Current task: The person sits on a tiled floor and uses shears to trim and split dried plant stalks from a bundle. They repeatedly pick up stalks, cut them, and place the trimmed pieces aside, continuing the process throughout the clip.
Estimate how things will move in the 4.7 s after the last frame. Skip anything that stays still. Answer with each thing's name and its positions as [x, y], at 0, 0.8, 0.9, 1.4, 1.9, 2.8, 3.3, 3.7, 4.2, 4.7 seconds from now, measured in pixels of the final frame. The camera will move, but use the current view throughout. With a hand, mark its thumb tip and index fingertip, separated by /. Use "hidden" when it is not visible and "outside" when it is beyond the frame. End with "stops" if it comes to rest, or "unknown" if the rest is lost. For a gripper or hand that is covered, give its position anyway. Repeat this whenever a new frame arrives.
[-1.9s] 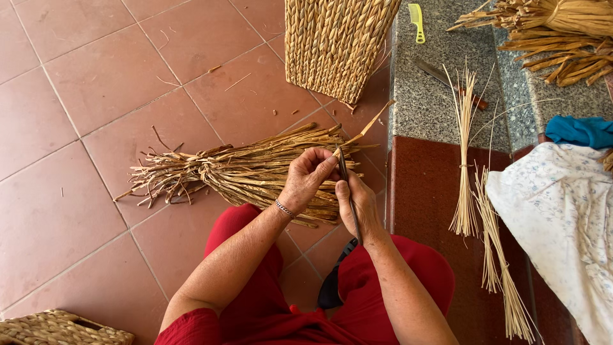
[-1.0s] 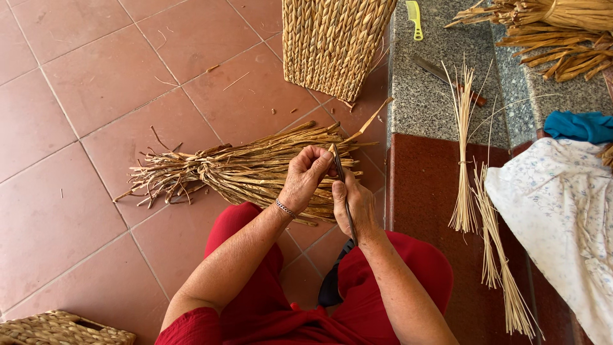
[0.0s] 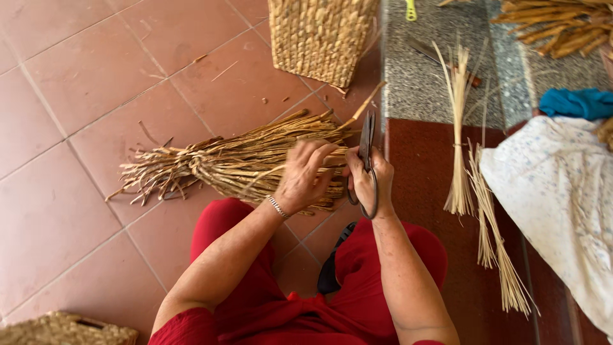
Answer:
dark metal shears: [366, 161] [344, 180] [355, 165] [363, 168] [378, 165] [478, 325] [466, 268] [456, 215] [416, 180] [377, 182]
slender dried stalk: [297, 165] [257, 115] [272, 117] [303, 150] [330, 161] [456, 247] [458, 243] stops
long broad dried stalk: hidden hidden hidden hidden hidden hidden [292, 176] [365, 189] [338, 182] [323, 188]
left hand: [327, 169]/[329, 150] [256, 104]/[265, 95] [277, 114]/[285, 107] [297, 151]/[305, 156] [329, 165]/[338, 150] [306, 191]/[313, 181] [328, 181]/[335, 169] [443, 190]/[448, 166] [371, 140]/[376, 132] [352, 152]/[354, 151]
right hand: [350, 154]/[348, 156] [327, 174]/[330, 167] [341, 160]/[338, 151] [354, 159]/[349, 155] [358, 153]/[358, 148] [500, 308]/[488, 305] [466, 259]/[465, 264] [450, 204]/[447, 216] [417, 168]/[397, 150] [368, 167]/[370, 145]

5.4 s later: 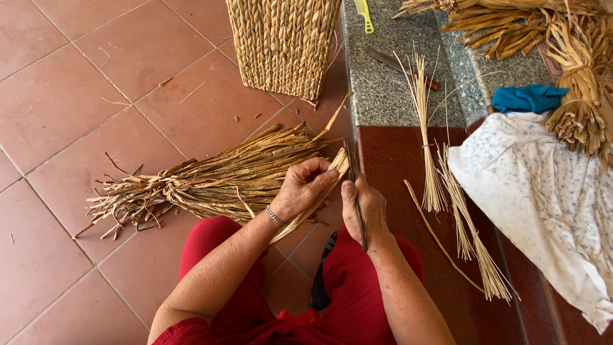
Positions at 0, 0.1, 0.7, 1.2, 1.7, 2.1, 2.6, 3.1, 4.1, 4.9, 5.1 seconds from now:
dark metal shears: [355, 192] [363, 192] [404, 174] [378, 187] [365, 177] [372, 181] [369, 176] [512, 314] outside [434, 170] [383, 166]
long broad dried stalk: [308, 209] [309, 210] [284, 138] [245, 172] [279, 149] [288, 162] [322, 183] [417, 239] [441, 262] stops
thin tapered dried stalk: hidden hidden hidden hidden hidden hidden hidden hidden hidden [376, 178] [344, 172]
left hand: [333, 174]/[337, 176] [336, 178]/[338, 178] [316, 166]/[308, 141] [149, 114]/[160, 102] [271, 155]/[282, 158] [278, 170]/[288, 168] [320, 190]/[323, 179] [332, 186]/[346, 184] [291, 198]/[290, 190] [355, 205]/[356, 192] [344, 178]/[346, 169]
right hand: [349, 183]/[346, 176] [359, 179]/[351, 186] [405, 152]/[397, 155] [364, 186]/[374, 188] [367, 171]/[350, 155] [369, 170]/[352, 167] [359, 164]/[355, 170] [521, 294]/[515, 295] outside [406, 162]/[423, 146] [357, 167]/[370, 145]

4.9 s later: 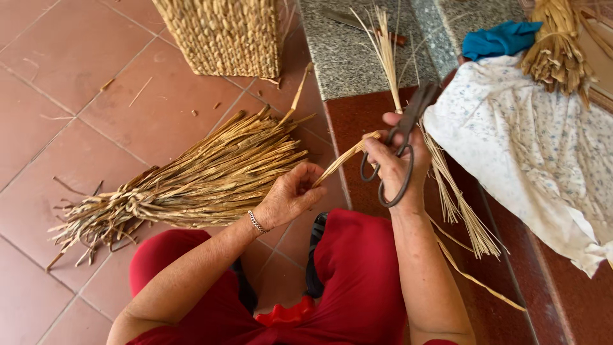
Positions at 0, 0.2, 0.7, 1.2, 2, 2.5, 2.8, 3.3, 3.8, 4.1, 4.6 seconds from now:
dark metal shears: [399, 142] [342, 148] [310, 176] [307, 176] [334, 149] [342, 147] [336, 141] [331, 144] [342, 145] [342, 143] [460, 180]
thin tapered dried stalk: [340, 160] [305, 160] [278, 207] [274, 209] [275, 170] [237, 114] [217, 131] [221, 126] [207, 126] [247, 128] [390, 148]
left hand: [324, 192]/[323, 177] [305, 167]/[307, 156] [278, 148]/[283, 142] [282, 152]/[286, 147] [277, 150]/[276, 144] [118, 124]/[134, 118] [109, 127]/[126, 126] [100, 131]/[116, 128] [99, 132]/[114, 129] [156, 131]/[169, 129] [277, 148]/[276, 142]
right hand: [369, 138]/[385, 117] [315, 154]/[326, 127] [301, 166]/[291, 157] [297, 172]/[294, 163] [316, 137]/[311, 140] [356, 122]/[334, 122] [353, 121]/[322, 121] [335, 127]/[317, 124] [342, 127]/[323, 137] [331, 127]/[323, 121] [467, 159]/[452, 161]

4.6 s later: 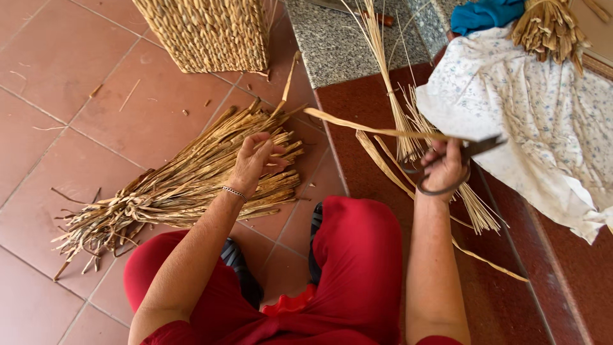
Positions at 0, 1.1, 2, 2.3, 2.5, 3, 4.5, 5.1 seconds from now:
dark metal shears: [455, 158] [465, 257] [363, 148] [324, 165] [309, 169] [304, 172] [305, 195] [322, 151]
thin tapered dried stalk: [383, 131] [414, 200] stops
bent dried stalk: hidden hidden [309, 145] [276, 191] [266, 194] [268, 191] [211, 192] [234, 157]
left hand: [269, 140]/[268, 135] [257, 189]/[257, 175] [312, 149]/[312, 145] [290, 147]/[295, 138] [281, 137]/[287, 134] [274, 137]/[279, 140] [149, 111]/[163, 101] [238, 160]/[253, 166]
right hand: [460, 137]/[446, 139] [486, 244]/[461, 237] [358, 138]/[343, 124] [311, 152]/[311, 142] [297, 164]/[294, 137] [289, 164]/[296, 155] [288, 215]/[282, 189] [314, 147]/[303, 135]

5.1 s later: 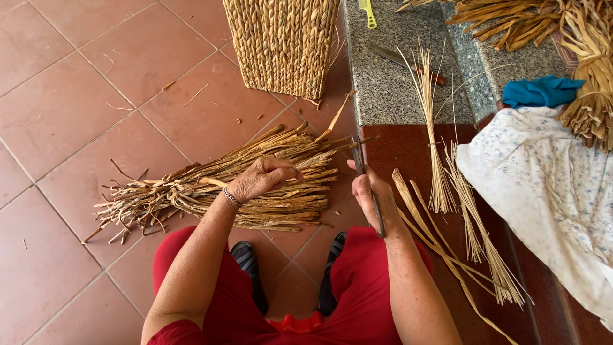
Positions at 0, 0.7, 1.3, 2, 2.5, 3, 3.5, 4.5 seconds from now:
dark metal shears: [367, 182] [363, 184] [373, 178] [514, 295] outside outside [523, 306] [389, 185]
bent dried stalk: [283, 169] [290, 168] [306, 167] [434, 224] [490, 280] [461, 263] stops
left hand: [289, 172]/[299, 181] [288, 172]/[301, 178] [303, 173]/[311, 178] [344, 179]/[350, 176] [348, 192]/[352, 189] [284, 203]/[290, 202] [296, 205]/[292, 201] [356, 191]/[356, 185]
right hand: [364, 176]/[350, 163] [366, 174]/[345, 163] [365, 168]/[351, 167] [519, 273]/[512, 273] outside outside [535, 287]/[527, 276] [362, 179]/[374, 167]

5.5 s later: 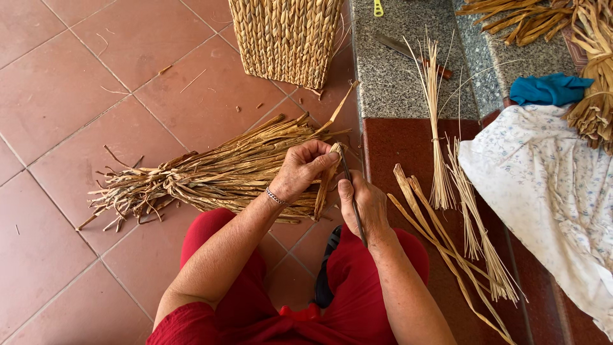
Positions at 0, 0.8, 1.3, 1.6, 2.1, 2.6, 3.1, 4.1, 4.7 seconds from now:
dark metal shears: [351, 194] [350, 189] [363, 178] [393, 175] [327, 241] [345, 185] [359, 184] [513, 264] outside
dark-tipped dried stalk: [324, 187] [320, 193] [337, 180] [342, 163] [257, 143] [271, 150] [302, 159] [396, 200] [457, 275]
left hand: [333, 156]/[334, 156] [336, 161]/[337, 163] [334, 160]/[341, 157] [323, 151]/[337, 177] [224, 99]/[228, 90] [289, 128]/[298, 119] [313, 158]/[324, 159] [300, 170]/[302, 168] [361, 190]/[366, 186]
right hand: [343, 180]/[344, 180] [345, 182]/[341, 182] [344, 171]/[344, 171] [382, 164]/[376, 161] [314, 256]/[321, 249] [345, 175]/[326, 172] [355, 171]/[340, 177] [507, 246]/[503, 249] outside

